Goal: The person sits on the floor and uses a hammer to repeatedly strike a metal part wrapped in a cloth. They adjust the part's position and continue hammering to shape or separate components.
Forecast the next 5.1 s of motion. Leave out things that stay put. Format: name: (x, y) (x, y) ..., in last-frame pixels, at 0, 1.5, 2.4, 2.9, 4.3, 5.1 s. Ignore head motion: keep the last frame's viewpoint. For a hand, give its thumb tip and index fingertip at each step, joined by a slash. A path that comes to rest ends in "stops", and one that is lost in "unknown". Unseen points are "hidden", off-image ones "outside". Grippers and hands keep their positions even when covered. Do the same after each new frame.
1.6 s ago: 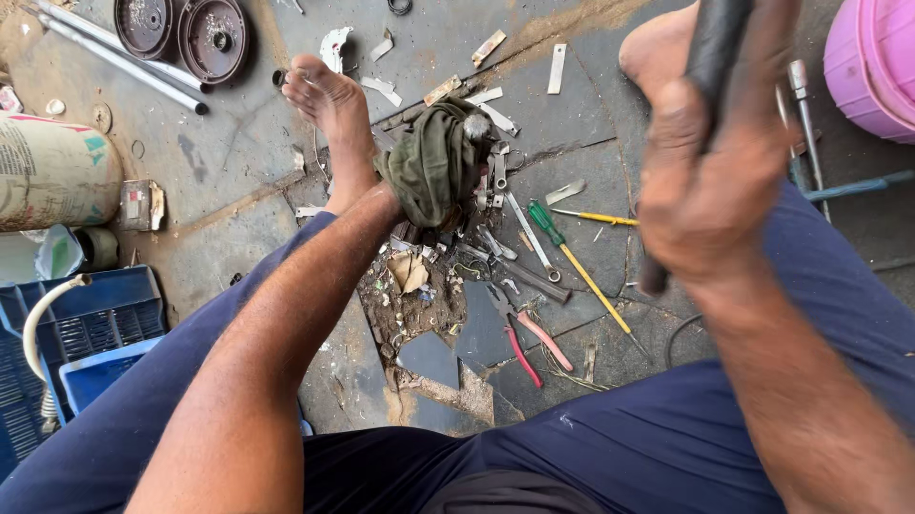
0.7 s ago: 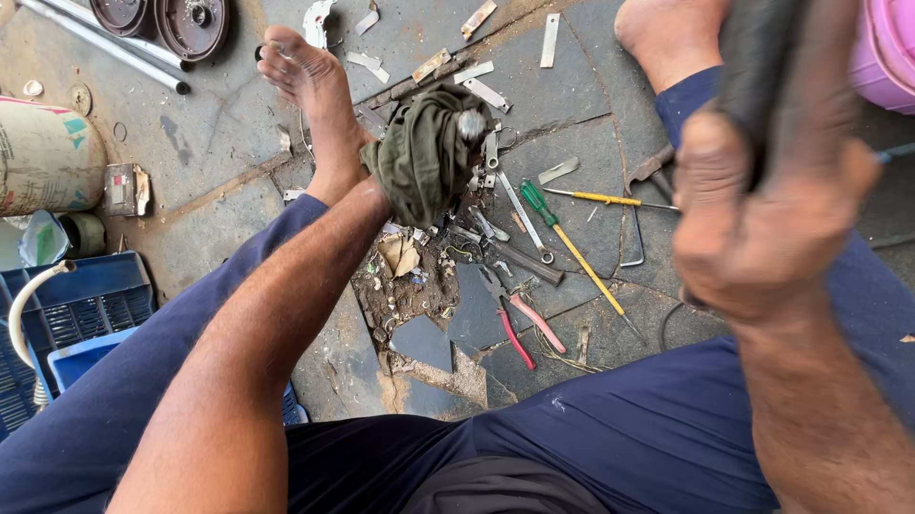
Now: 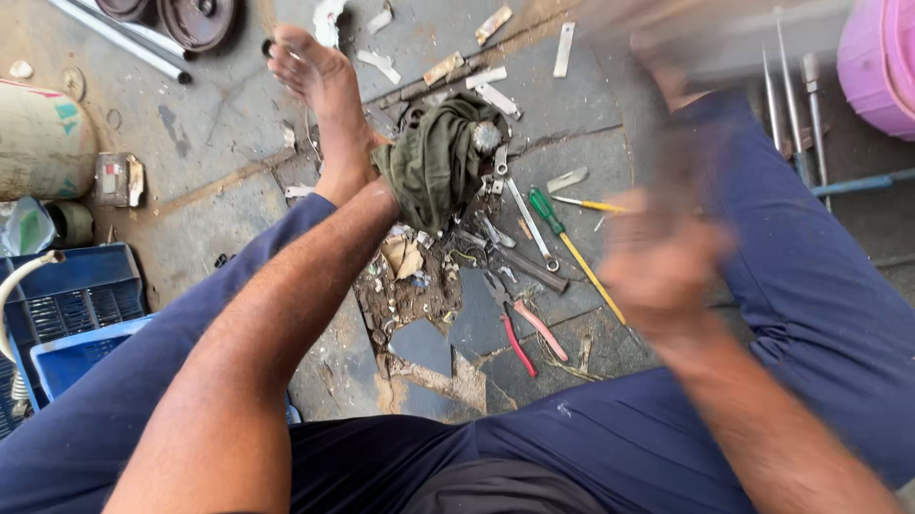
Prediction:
heavy steel hammer: (672, 136) (571, 130) (645, 136) (609, 159) (584, 162) (610, 178)
right hand: (579, 219)/(591, 148) (553, 205)/(561, 135) (631, 181)/(670, 113) (599, 206)/(632, 128) (580, 215)/(600, 137) (557, 198)/(559, 184)

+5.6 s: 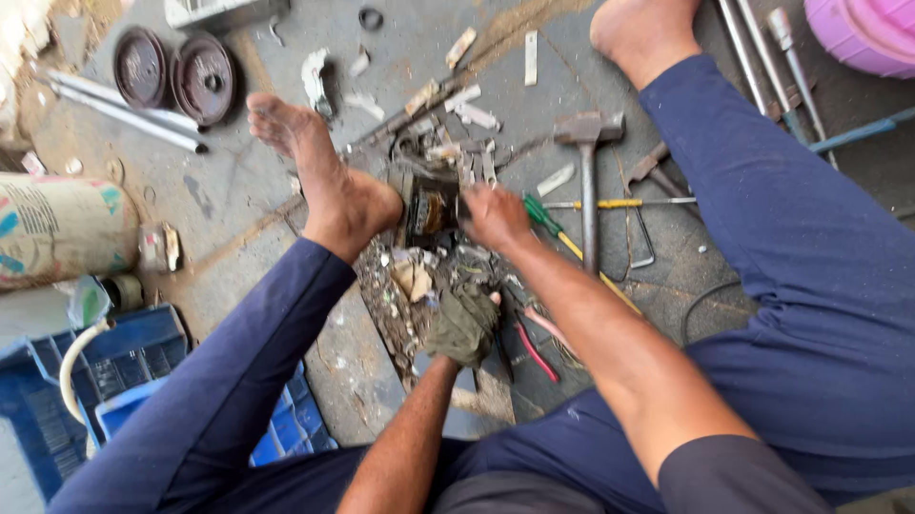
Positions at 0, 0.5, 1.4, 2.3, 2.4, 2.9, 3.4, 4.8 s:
olive green cloth: (462, 324) (435, 294) (397, 229) (402, 245) (408, 243) (395, 232) (391, 242) (393, 276)
steel chisel: (500, 340) (471, 267) (435, 205) (452, 237) (458, 236) (438, 209) (425, 220) (438, 271)
stack of metal lamination plates: (476, 168) (528, 71) stops
left hand: (257, 116)/(277, 131) (304, 127)/(262, 121) (415, 205)/(424, 176) (430, 211)/(436, 180) (434, 210)/(439, 179) (430, 212)/(433, 182) (429, 225)/(430, 197) (424, 251)/(428, 225)
right hand: (459, 219)/(459, 180) (513, 124)/(536, 104) (555, 135)/(572, 124) (570, 199)/(602, 185) (569, 203)/(602, 188) (569, 208)/(603, 184) (568, 209)/(603, 184) (554, 189)/(568, 182)

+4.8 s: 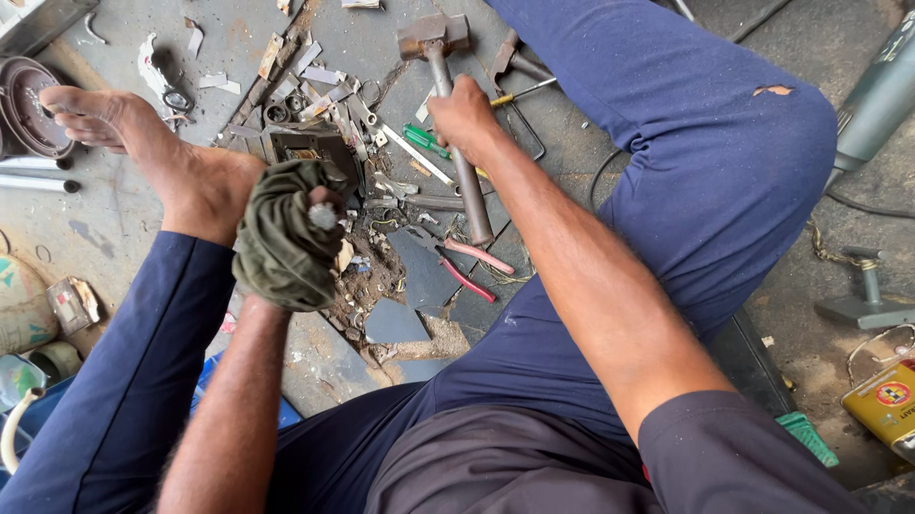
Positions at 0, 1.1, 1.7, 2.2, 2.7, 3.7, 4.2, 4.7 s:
heavy steel hammer: (445, 89) (323, 230) (344, 99) (422, 62) (459, 79) (416, 74) stops
olive green cloth: (286, 238) (303, 202) (241, 179) (437, 199) (139, 195) (75, 207) (243, 175) (31, 387)
steel chisel: (323, 216) hidden (231, 145) (451, 263) (437, 220) stops
left hand: (308, 202)/(307, 177) (259, 134)/(245, 111) (283, 147)/(270, 117) (465, 158)/(454, 163) (218, 163)/(185, 150) (133, 149)/(153, 149) (263, 141)/(268, 140) (394, 278)/(387, 271)
right hand: (430, 105)/(444, 95) (426, 215)/(429, 168) (424, 123)/(458, 125) (474, 96)/(480, 70) (477, 99)/(490, 50) (410, 164)/(412, 130) (413, 184)/(412, 144) (400, 189)/(397, 155)

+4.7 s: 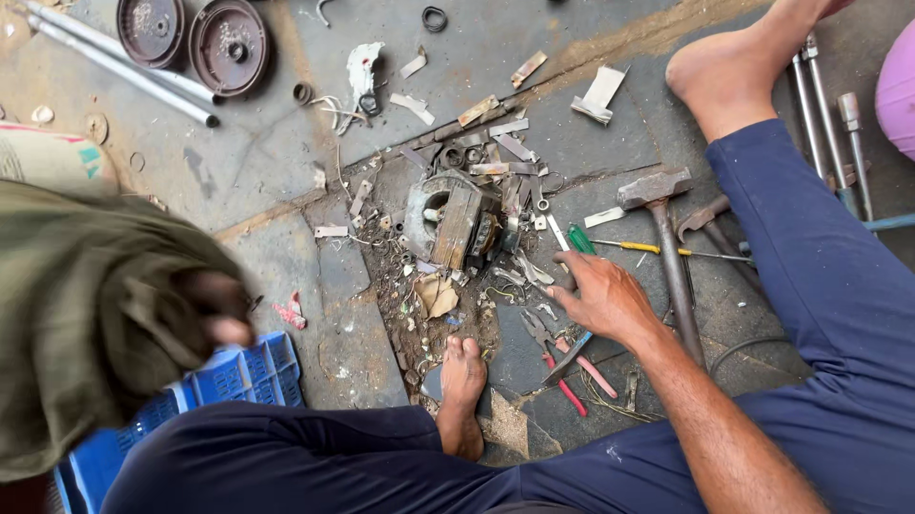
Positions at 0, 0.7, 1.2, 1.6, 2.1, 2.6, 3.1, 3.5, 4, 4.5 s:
olive green cloth: (100, 314) (296, 310) (350, 341) (446, 341) (693, 216) (533, 368) (636, 266) (735, 120) (664, 147) (664, 147)
copper-wound transformer: (467, 226) (467, 226) (467, 226) (467, 226) (467, 226) (467, 226) (462, 221) (459, 208) (463, 205) (459, 212)
left hand: (469, 345)/(466, 336) (329, 300)/(323, 278) (411, 368)/(425, 339) (407, 420)/(427, 382) outside/(470, 339) (523, 369)/(519, 324) (475, 267)/(446, 205) (501, 239)/(429, 199) (499, 226)/(440, 207) (483, 223)/(435, 217)
right hand: (551, 293)/(557, 259) (539, 304)/(542, 265) (501, 355)/(497, 283) (606, 294)/(576, 279) (702, 164)/(679, 148) (546, 377)/(518, 357) (702, 278)/(685, 229) (733, 219)/(801, 165) (700, 224)/(751, 177) (669, 242)/(702, 196)

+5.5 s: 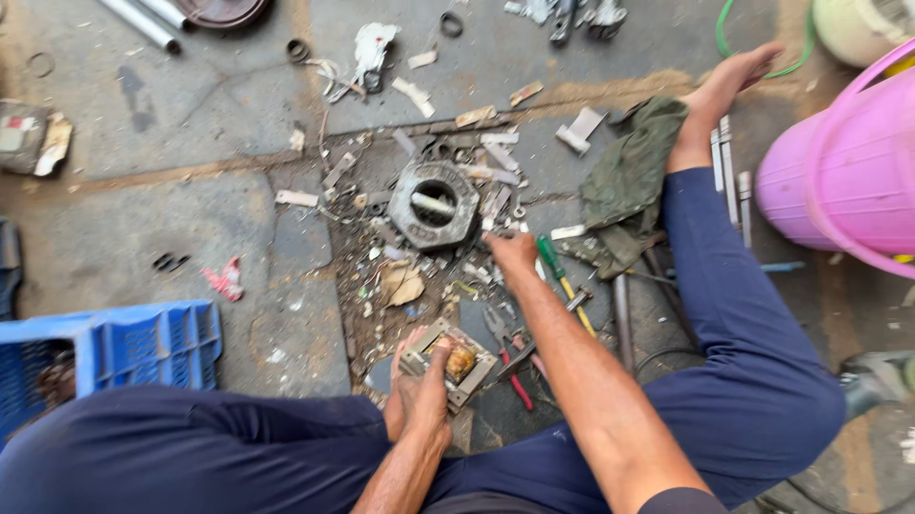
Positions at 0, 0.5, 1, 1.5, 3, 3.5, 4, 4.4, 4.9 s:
copper-wound transformer: (449, 361) (453, 357) (457, 353) (497, 339) (478, 400) (477, 393) (491, 386) (473, 385) (448, 374)
small grey stack of metal plates: (500, 236) (531, 163) (517, 142) stops
left hand: (442, 346)/(418, 340) (451, 340)/(410, 355) (452, 337)/(429, 330) (479, 338)/(495, 317) (471, 410)/(462, 365) (475, 397)/(445, 351) (487, 392)/(448, 349) (473, 374)/(431, 336) (447, 355)/(408, 335)
right hand: (482, 233)/(493, 235) (545, 169)/(544, 181) (533, 314)/(537, 294) (588, 348)/(587, 316) (503, 390)/(511, 384) (515, 380)/(522, 376) (524, 370)/(527, 372) (569, 321)/(569, 311) (560, 333)/(570, 323)

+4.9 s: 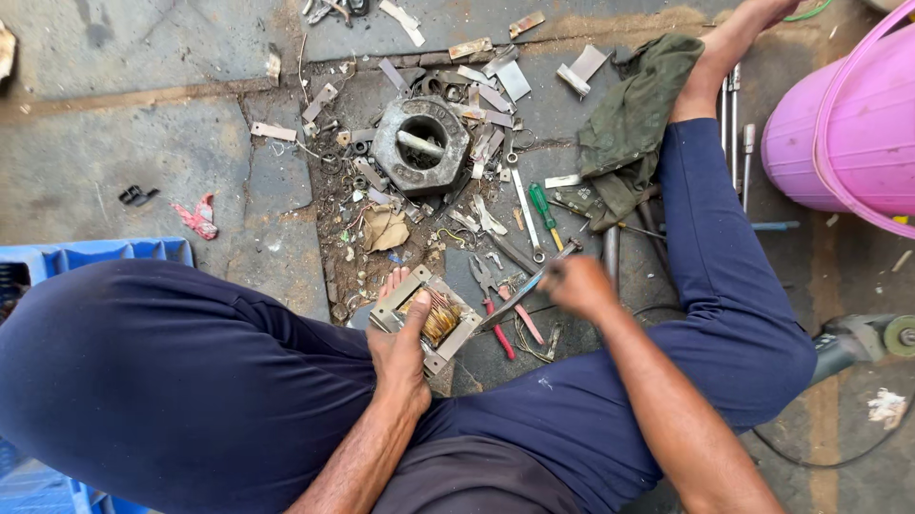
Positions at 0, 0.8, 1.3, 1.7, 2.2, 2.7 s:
steel chisel: (523, 291) (484, 227) stops
copper-wound transformer: (427, 318) (435, 317) (451, 337) (455, 339) (460, 343) (469, 354)
red-handled pliers: (500, 306) (540, 333) (558, 335) (557, 363) (552, 367) (562, 360)
left hand: (426, 297)/(388, 278) (418, 295)/(388, 275) (447, 337)/(410, 277) (454, 344)/(409, 279) (464, 349)/(406, 279) (481, 363)/(440, 311)
right hand: (545, 285)/(556, 276) (564, 353)/(563, 349) (592, 393)/(576, 334) (599, 421)/(574, 362) (612, 421)/(582, 378) (627, 410)/(583, 373)

